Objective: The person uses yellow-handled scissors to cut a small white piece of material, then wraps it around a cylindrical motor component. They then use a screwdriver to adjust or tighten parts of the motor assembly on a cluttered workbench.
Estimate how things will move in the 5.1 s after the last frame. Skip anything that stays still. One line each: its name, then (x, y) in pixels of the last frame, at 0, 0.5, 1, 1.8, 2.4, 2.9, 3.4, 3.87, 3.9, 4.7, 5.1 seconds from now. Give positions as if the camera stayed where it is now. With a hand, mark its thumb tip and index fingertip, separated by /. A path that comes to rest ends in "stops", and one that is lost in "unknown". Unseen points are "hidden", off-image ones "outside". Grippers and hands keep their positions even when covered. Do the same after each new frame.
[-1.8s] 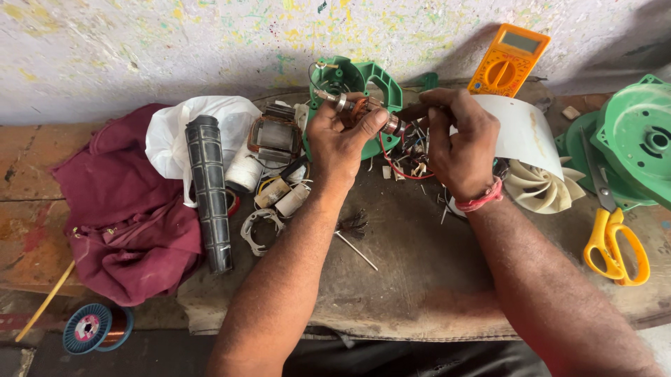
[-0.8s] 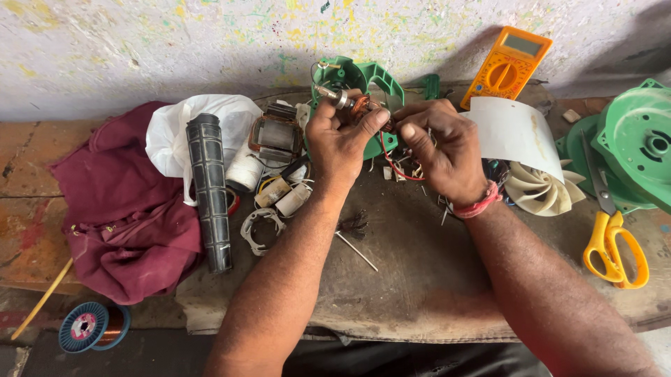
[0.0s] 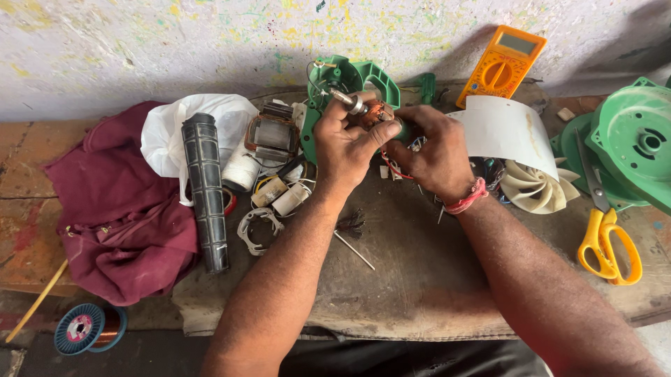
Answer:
copper-wound motor armature: (373, 113) (395, 125) (401, 140) (405, 140) (406, 141) (407, 131) (402, 127) (396, 127) stops
left hand: (392, 125)/(376, 98) (414, 150)/(398, 115) (393, 156)/(414, 118) (393, 160)/(405, 92) (394, 148)/(401, 79) (392, 148)/(402, 86) (409, 152)/(392, 83) (420, 147)/(384, 84) (418, 147)/(381, 82) (402, 150)/(396, 82) (413, 155)/(382, 88)
right hand: (389, 146)/(397, 117) (391, 153)/(396, 148) (388, 186)/(383, 177) (387, 185)/(389, 186) (389, 184)/(383, 174) (388, 173)/(385, 162) (387, 157)/(382, 144) (392, 155)/(394, 146) (391, 154)/(394, 144) (385, 166)/(381, 155) (389, 153)/(391, 143)

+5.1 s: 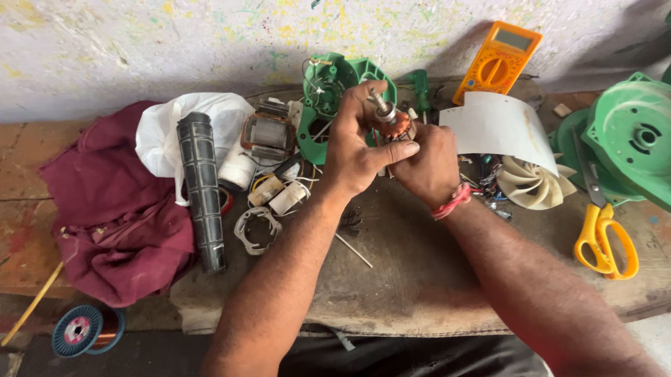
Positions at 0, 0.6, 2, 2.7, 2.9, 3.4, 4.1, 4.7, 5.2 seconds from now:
copper-wound motor armature: (395, 124) (391, 123) (368, 102) (392, 118) (393, 122) (403, 145) (405, 129) stops
left hand: (413, 150)/(382, 84) (416, 141)/(382, 77) (385, 112)/(367, 90) (414, 144)/(388, 103) (418, 151)/(393, 108) (395, 167)/(414, 127) (410, 149)/(400, 88) (419, 150)/(400, 82) (408, 154)/(405, 84)
right hand: (389, 150)/(391, 140) (389, 153)/(393, 150) (375, 146)/(398, 107) (396, 142)/(404, 103) (394, 144)/(407, 120) (390, 187)/(394, 181) (387, 164)/(387, 157) (385, 165)/(387, 145) (388, 168)/(386, 147)

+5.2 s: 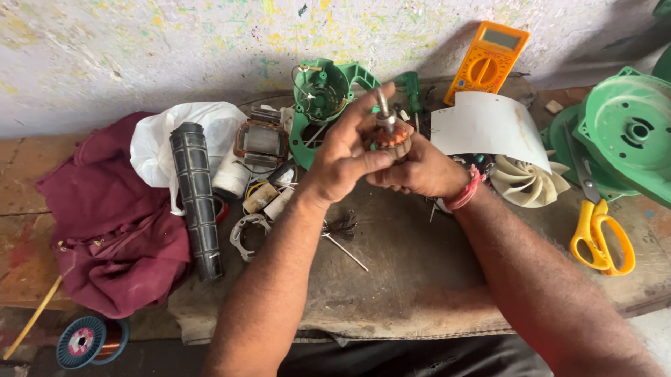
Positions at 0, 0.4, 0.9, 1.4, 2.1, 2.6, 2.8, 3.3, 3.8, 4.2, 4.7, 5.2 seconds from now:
copper-wound motor armature: (392, 134) (385, 133) (389, 133) (377, 136) (352, 115) (353, 121) (373, 164) (362, 185) (363, 195) (366, 201) (378, 199) (380, 193)
brown sandpaper strip: hidden hidden hidden hidden (399, 132) (415, 114) (424, 102) (465, 109) (512, 118) stops
green screwdriver handle: (411, 89) (411, 89) (411, 89) (411, 89) (411, 89) (411, 89) (411, 89) (411, 89) (411, 89) (411, 91) (428, 73) (408, 117)
metal screwdriver shaft: hidden hidden hidden hidden hidden hidden hidden hidden hidden (413, 117) (434, 118) (427, 149)
left hand: (392, 161)/(386, 90) (391, 160)/(381, 86) (402, 158)/(384, 90) (407, 154)/(366, 85) (367, 118)/(345, 99) (359, 120)/(344, 100) (381, 151)/(351, 122) (378, 175)/(332, 129) (377, 184)/(339, 136) (385, 186)/(345, 148) (374, 177)/(360, 168) (367, 176)/(360, 168)
right hand: (376, 174)/(374, 152) (374, 171)/(368, 159) (374, 164)/(373, 140) (372, 158)/(377, 144) (374, 151)/(388, 122) (405, 110)/(414, 90) (398, 113)/(421, 80) (463, 107)/(515, 38) (414, 135)/(414, 127) (404, 133)/(412, 118) (426, 129)/(443, 104) (600, 227)/(607, 209)

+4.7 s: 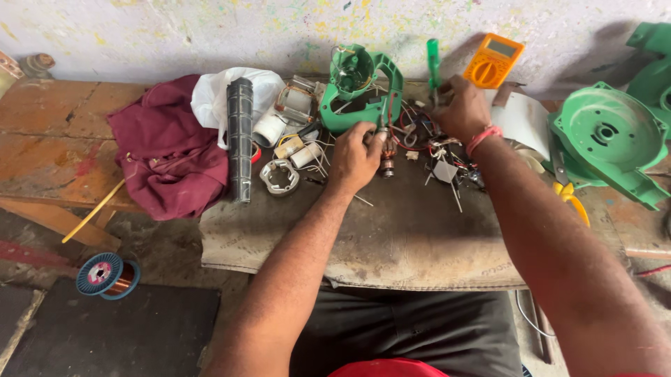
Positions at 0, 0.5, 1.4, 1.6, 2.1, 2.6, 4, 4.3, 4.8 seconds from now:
green screwdriver handle: (433, 61) (415, 88) (415, 88) (415, 88) (419, 83) (450, 41) hidden hidden (385, 103)
metal screwdriver shaft: (435, 96) (427, 115) (427, 115) (427, 115) (429, 104) (445, 106) (413, 108) (412, 108) (403, 103)
left hand: (384, 134)/(374, 128) (379, 133)/(374, 128) (380, 135)/(376, 131) (378, 134)/(374, 130) (377, 134)/(373, 131) (375, 134)/(372, 132) (397, 113)/(396, 93) (400, 113)/(393, 105) (374, 105)/(375, 92)
right hand: (428, 106)/(443, 89) (555, 191)/(561, 178) (510, 156)/(516, 146) (438, 120)/(436, 113) (427, 105)/(436, 93) (441, 98)/(438, 92) (408, 116)/(409, 112) (405, 117)/(405, 115) (405, 107)/(424, 113)

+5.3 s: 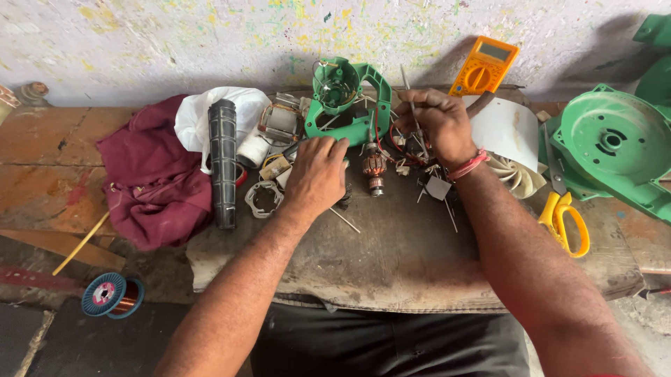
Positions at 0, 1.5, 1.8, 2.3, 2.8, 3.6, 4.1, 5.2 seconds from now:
green screwdriver handle: (344, 164) hidden hidden (307, 174) stops
metal screwdriver shaft: (412, 108) (462, 125) (420, 161) (423, 186) (412, 190) (408, 191) (402, 181) (396, 184)
left hand: (343, 166)/(343, 143) (354, 180)/(377, 152) (356, 183)/(375, 152) (374, 195)/(373, 153) (374, 197)/(379, 155) (374, 190)/(373, 148) (370, 184)/(370, 141) (369, 180)/(370, 139)
right hand: (420, 113)/(405, 96) (457, 105)/(465, 97) (422, 156)/(413, 148) (398, 180)/(395, 176) (392, 187)/(394, 177) (388, 183)/(395, 178) (383, 177)/(386, 168) (379, 177)/(379, 169)

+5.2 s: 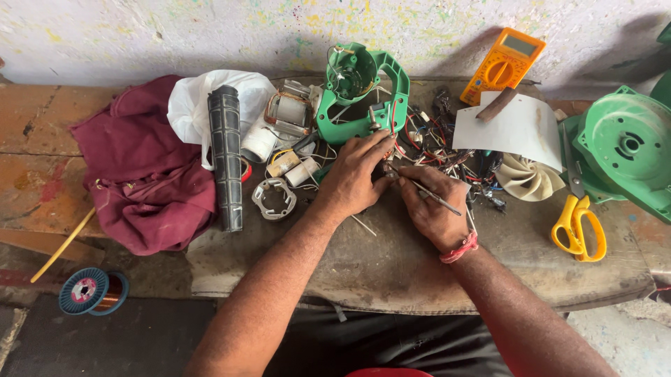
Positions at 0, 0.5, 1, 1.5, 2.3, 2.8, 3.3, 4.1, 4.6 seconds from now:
metal screwdriver shaft: (426, 191) (427, 191) (426, 192) (421, 190) (428, 191) (426, 190) (426, 191) (439, 187) (435, 186)

